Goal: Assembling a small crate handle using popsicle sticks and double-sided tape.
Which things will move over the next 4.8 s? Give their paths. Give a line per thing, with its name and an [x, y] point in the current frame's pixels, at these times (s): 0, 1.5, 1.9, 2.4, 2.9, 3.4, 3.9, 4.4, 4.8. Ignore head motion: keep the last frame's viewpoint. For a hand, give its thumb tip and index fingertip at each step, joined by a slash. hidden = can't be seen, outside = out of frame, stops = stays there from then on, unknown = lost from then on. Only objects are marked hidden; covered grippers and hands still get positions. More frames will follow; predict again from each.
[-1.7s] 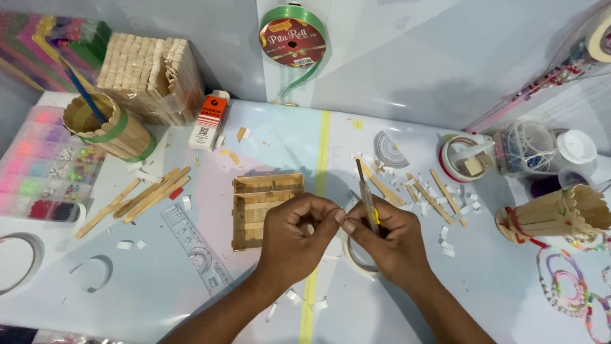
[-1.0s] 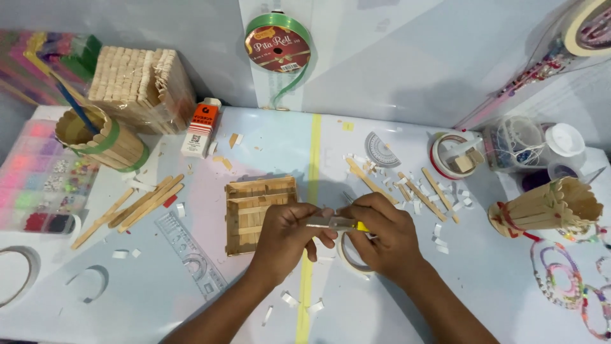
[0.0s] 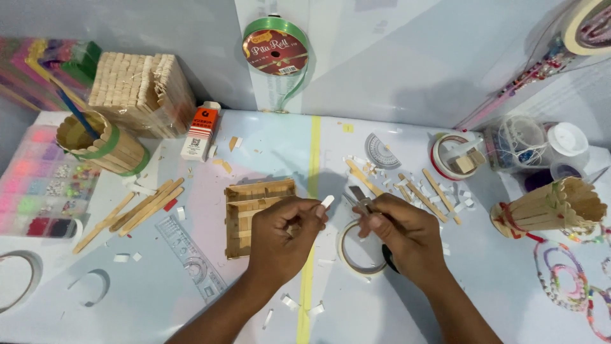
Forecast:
yellow and clear utility knife: [366, 204] [377, 220] [357, 224] [375, 221] [364, 227] [371, 221] [376, 220] [371, 235] [376, 222]
short popsicle stick piece with white tape: [326, 204] [338, 213] [334, 215] [338, 216] [339, 219] [344, 219] [345, 221] [334, 212] [345, 221]
left hand: [321, 211]/[326, 214] [334, 220]/[337, 221] [331, 221]/[334, 225] [333, 222]/[334, 230] [336, 223]/[336, 232] [341, 223]/[342, 232] [345, 228]/[345, 230] [336, 218]/[332, 215] [339, 222]/[346, 227]
right hand: [371, 216]/[361, 230] [363, 210]/[355, 196] [349, 224]/[345, 200] [361, 211]/[352, 195] [355, 220]/[344, 207] [353, 218]/[351, 222] [355, 219]/[349, 214] [345, 218]/[345, 225] [354, 220]/[351, 221]

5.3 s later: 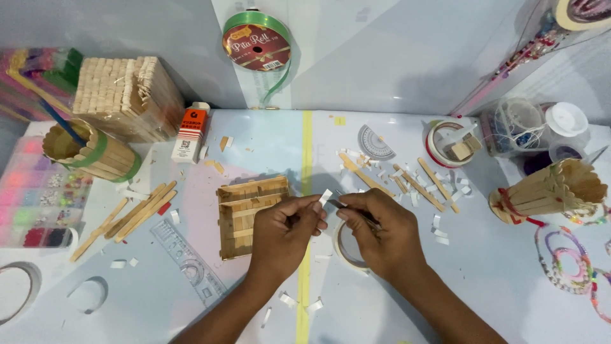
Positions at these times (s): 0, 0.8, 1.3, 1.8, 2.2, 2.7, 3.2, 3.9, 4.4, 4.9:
yellow and clear utility knife: [358, 214] [364, 221] [356, 216] [367, 234] [376, 248] [374, 248] [371, 248] [369, 250] [375, 246] [374, 217]
short popsicle stick piece with white tape: [325, 199] [330, 207] [326, 205] [331, 208] [331, 202] [338, 208] [338, 217] [340, 233] [343, 226] [340, 221]
left hand: [316, 207]/[324, 198] [325, 214]/[332, 205] [317, 215]/[327, 204] [324, 216]/[331, 208] [323, 212]/[328, 201] [330, 216]/[331, 209] [333, 222]/[334, 222] [336, 236]/[344, 239] [337, 229]/[345, 231] [336, 225]/[334, 230]
right hand: [344, 213]/[343, 201] [343, 208]/[338, 197] [343, 214]/[337, 189] [351, 203]/[341, 190] [355, 199]/[341, 199] [346, 213]/[340, 205] [346, 214]/[343, 215] [343, 227]/[332, 227] [348, 219]/[343, 218] [346, 218]/[342, 217]

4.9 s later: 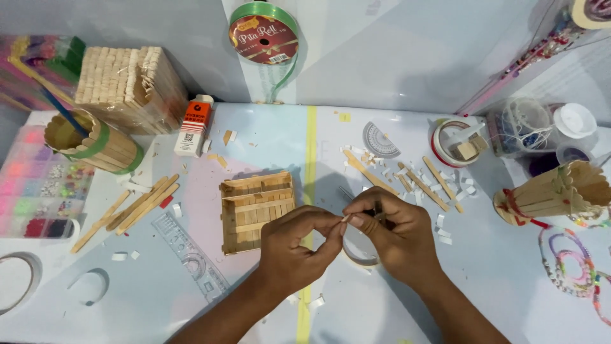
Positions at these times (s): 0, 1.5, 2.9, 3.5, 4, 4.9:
yellow and clear utility knife: [380, 216] [382, 229] hidden hidden hidden hidden
left hand: [342, 223]/[340, 228] [348, 237]/[342, 222] [332, 219]/[332, 208] stops
right hand: [351, 216]/[348, 214] [364, 220]/[363, 219] [357, 227]/[344, 208] [355, 225]/[343, 209] [356, 225]/[343, 209] [359, 223]/[345, 207]

